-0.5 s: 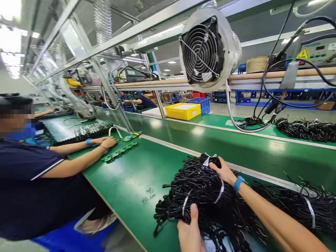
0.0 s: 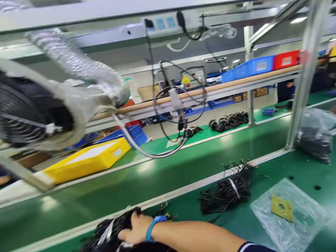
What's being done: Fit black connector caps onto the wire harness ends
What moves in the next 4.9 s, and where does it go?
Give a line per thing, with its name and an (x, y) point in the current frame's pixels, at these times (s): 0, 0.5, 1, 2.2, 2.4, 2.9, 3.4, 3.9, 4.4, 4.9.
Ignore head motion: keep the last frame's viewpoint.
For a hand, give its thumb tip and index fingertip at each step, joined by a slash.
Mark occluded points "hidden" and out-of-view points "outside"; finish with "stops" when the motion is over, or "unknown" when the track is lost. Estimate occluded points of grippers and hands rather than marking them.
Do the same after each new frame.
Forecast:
small black cable bundle with white tie: (230, 192) (240, 193) (232, 183) (226, 199) stops
large pile of tied black cables: (117, 237) outside (154, 225) stops
black connector cap: (291, 178) (291, 178) hidden hidden hidden hidden (272, 181) (273, 186) (274, 191) (285, 200)
black wire with coloured tips: hidden hidden hidden (261, 197) (265, 199) (264, 200) (261, 199) (262, 200) (255, 195) (261, 201)
right hand: (103, 247)/(126, 217) (240, 177)/(232, 178) (284, 169)/(276, 167) (292, 162)/(288, 163) (291, 168)/(290, 167) (288, 165)/(286, 164) (273, 182)/(270, 182) (278, 179)/(272, 180) (276, 189)/(274, 191) (281, 201)/(272, 194)

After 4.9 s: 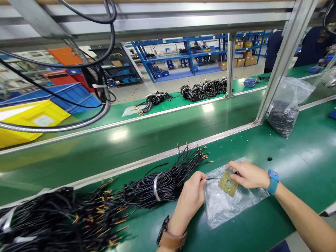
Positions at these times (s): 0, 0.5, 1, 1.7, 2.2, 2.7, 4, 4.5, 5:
black connector cap: (236, 174) (226, 172) (226, 172) (225, 176) (230, 166) (231, 166) (226, 167) (219, 178) hidden
black wire with coloured tips: (211, 178) (220, 181) (219, 178) (219, 177) (220, 179) (221, 179) (220, 173) hidden hidden
left hand: (203, 179)/(205, 183) (213, 182)/(215, 185) (213, 181)/(214, 185) (216, 177)/(213, 185) (215, 181)/(214, 187) (215, 182)/(214, 188) (215, 177)/(214, 186) (215, 184)/(216, 186) unknown
right hand: (231, 175)/(225, 170) (225, 172)/(224, 171) (225, 174)/(222, 175) (226, 179)/(222, 178) (225, 166)/(226, 169) (225, 166)/(226, 169) (226, 167)/(223, 168) (221, 178)/(220, 182) (217, 182)/(219, 185)

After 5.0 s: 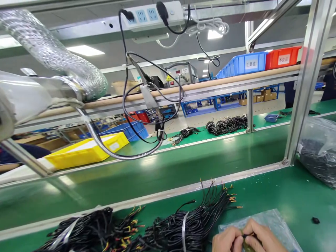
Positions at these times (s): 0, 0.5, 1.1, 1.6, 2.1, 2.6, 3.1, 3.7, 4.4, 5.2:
black connector cap: hidden hidden (250, 234) (251, 230) (249, 233) (247, 232) (245, 233) (246, 234) (244, 231) (245, 234)
right hand: (245, 237)/(248, 244) (244, 235)/(245, 243) (249, 237)/(247, 241) (248, 235)/(245, 234) (247, 236)/(247, 239) (245, 236)/(242, 236) (247, 237)/(247, 238) (247, 239)/(244, 238) (246, 237)/(244, 234) (246, 239)/(243, 237)

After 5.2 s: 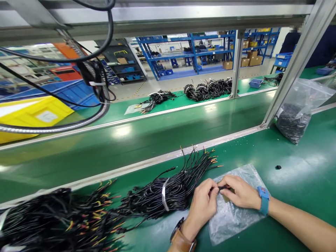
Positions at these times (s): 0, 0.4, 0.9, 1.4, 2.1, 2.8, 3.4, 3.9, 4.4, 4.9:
black connector cap: (222, 188) (219, 211) stops
black connector cap: (278, 167) (278, 167) (273, 163) (253, 157) (238, 168) (233, 172) (233, 170) (232, 172) (233, 175) (231, 176)
black wire with coloured tips: (224, 188) (226, 218) stops
left hand: (216, 188)/(217, 196) (210, 182)/(211, 180) (217, 185)/(218, 184) (216, 188)/(216, 194) (217, 186)/(216, 192) (217, 188)/(216, 195) (216, 185)/(214, 195) stops
right hand: (222, 192)/(219, 191) (235, 165)/(232, 164) (272, 166)/(273, 164) (254, 156)/(252, 160) (238, 170)/(231, 169) (232, 174)/(229, 173) (233, 170)/(229, 170) (232, 172)/(228, 172) (233, 175)/(229, 176) (232, 176)/(229, 175)

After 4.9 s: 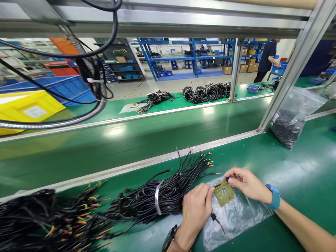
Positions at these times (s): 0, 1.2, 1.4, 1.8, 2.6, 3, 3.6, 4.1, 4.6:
black connector cap: (227, 179) (223, 190) (223, 191) (221, 193) (223, 192) (221, 196) (221, 193) (221, 194) (221, 198)
black wire with coloured tips: (219, 185) (220, 193) (219, 194) (219, 194) (219, 193) (218, 196) (219, 194) (218, 195) (219, 198)
left hand: (211, 188)/(209, 198) (217, 197)/(220, 203) (217, 197)/(220, 203) (217, 198)/(219, 205) (216, 195)/(217, 202) (215, 196)/(217, 206) (215, 195)/(217, 202) (213, 195)/(216, 203) (213, 199)/(216, 207)
right hand: (228, 180)/(225, 179) (222, 193)/(223, 197) (222, 194)/(222, 198) (221, 195)/(222, 201) (223, 195)/(222, 195) (220, 198)/(223, 200) (219, 200)/(222, 199) (223, 199)/(222, 199) (221, 201)/(221, 204)

